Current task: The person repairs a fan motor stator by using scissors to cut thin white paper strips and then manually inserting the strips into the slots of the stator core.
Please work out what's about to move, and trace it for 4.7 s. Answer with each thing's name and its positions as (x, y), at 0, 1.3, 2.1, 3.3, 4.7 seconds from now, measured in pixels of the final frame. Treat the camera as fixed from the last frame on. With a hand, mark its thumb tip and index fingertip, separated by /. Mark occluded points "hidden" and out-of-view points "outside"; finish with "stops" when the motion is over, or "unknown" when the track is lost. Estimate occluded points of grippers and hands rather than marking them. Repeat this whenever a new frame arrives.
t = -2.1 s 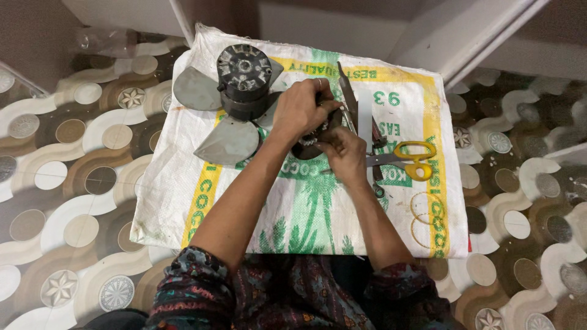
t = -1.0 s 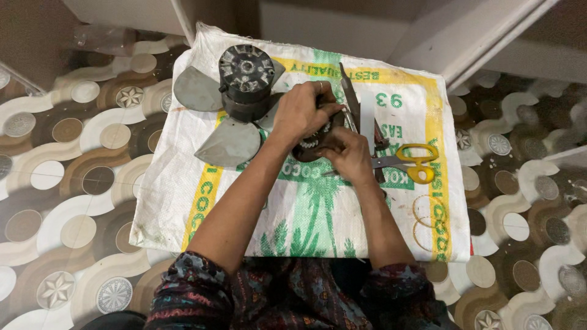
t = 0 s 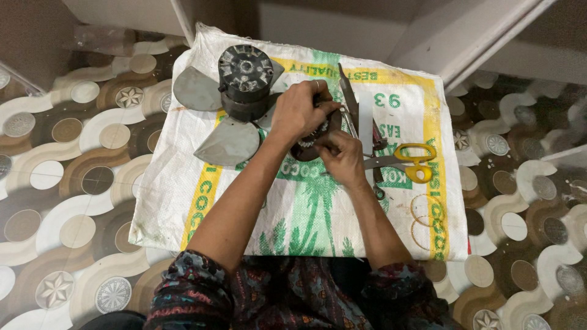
thin metal pin: (369, 156) hidden (327, 143) hidden (328, 143)
left hand: (336, 106)/(325, 104) (332, 106)/(320, 97) (335, 95)/(327, 92) (337, 102)/(330, 97) (342, 107)/(332, 102)
right hand: (318, 147)/(319, 144) (353, 152)/(356, 147) (335, 151)/(334, 144) (326, 147)/(324, 138) (341, 155)/(336, 154)

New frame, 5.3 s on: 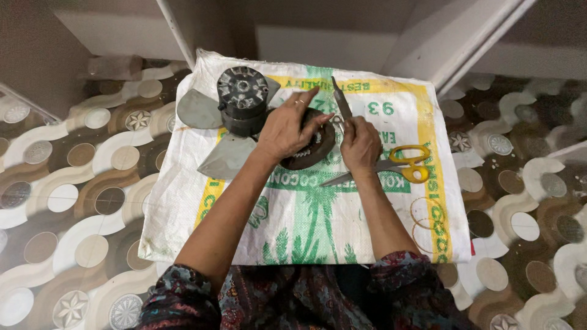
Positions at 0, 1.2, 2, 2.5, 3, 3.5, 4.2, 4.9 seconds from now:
round brown motor stator: (307, 140) (294, 130) (296, 127) (294, 127) (295, 125) (288, 129) stops
white paper strip: (359, 109) (355, 119) (340, 106) (347, 120) (344, 121) (345, 126) (329, 126) (317, 150)
left hand: (325, 114)/(312, 91) (280, 104)/(277, 97) (278, 109)/(279, 92) (280, 114)/(281, 89) (283, 113)/(285, 81) (310, 152)/(302, 142) (301, 149)/(300, 150) (301, 153)/(300, 151)
right hand: (347, 122)/(347, 121) (326, 151)/(332, 139) (330, 140)/(333, 136) (327, 141)/(328, 139) (326, 141)/(326, 138) (327, 141)/(324, 143) (319, 144)/(326, 146) (308, 162)/(306, 145)

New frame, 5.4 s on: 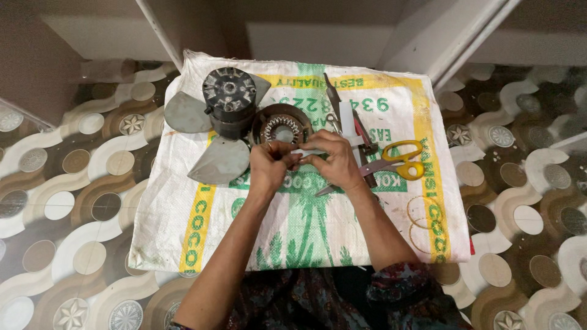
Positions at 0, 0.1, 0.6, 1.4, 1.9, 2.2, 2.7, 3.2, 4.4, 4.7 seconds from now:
round brown motor stator: (281, 130) (281, 130) (281, 130) (281, 130) (287, 139) (289, 139) (298, 145) stops
left hand: (295, 154)/(296, 150) (295, 155)/(296, 150) (293, 156)/(295, 150) (294, 146)/(296, 145) (282, 113)/(276, 108) (286, 118)/(283, 111) (316, 126)/(310, 115) (317, 129)/(308, 118) stops
right hand: (305, 159)/(301, 145) (305, 159)/(301, 146) (304, 160)/(302, 147) (305, 149)/(307, 149) (306, 148)/(312, 150) (312, 152)/(315, 151) (318, 156)/(319, 158) (313, 157)/(315, 156) (308, 164)/(313, 153) (310, 163)/(314, 156)

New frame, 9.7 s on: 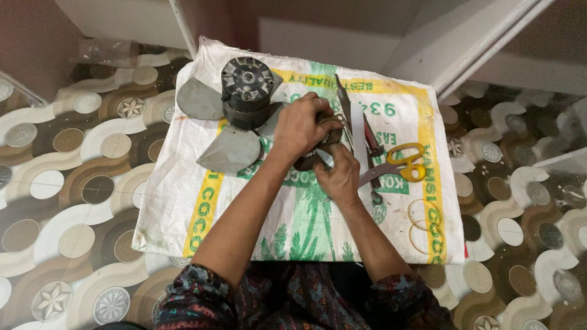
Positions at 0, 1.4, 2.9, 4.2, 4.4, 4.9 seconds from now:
round brown motor stator: (315, 142) (315, 143) (292, 122) stops
yellow-handled scissors: (383, 169) (383, 169) (383, 169) (352, 143) (347, 147) (351, 159)
white paper strip: (326, 158) (325, 158) (334, 149) (316, 96) (299, 104) (308, 102)
left hand: (339, 126)/(327, 118) (340, 127)/(328, 117) (319, 147)/(322, 149) (295, 131)/(297, 130) (288, 128)/(290, 130) (288, 137)/(290, 135)
right hand: (320, 161)/(326, 148) (322, 159)/(328, 157) (341, 146)/(332, 144) (324, 140)/(326, 128) (315, 135)/(321, 124) (368, 180)/(363, 161)

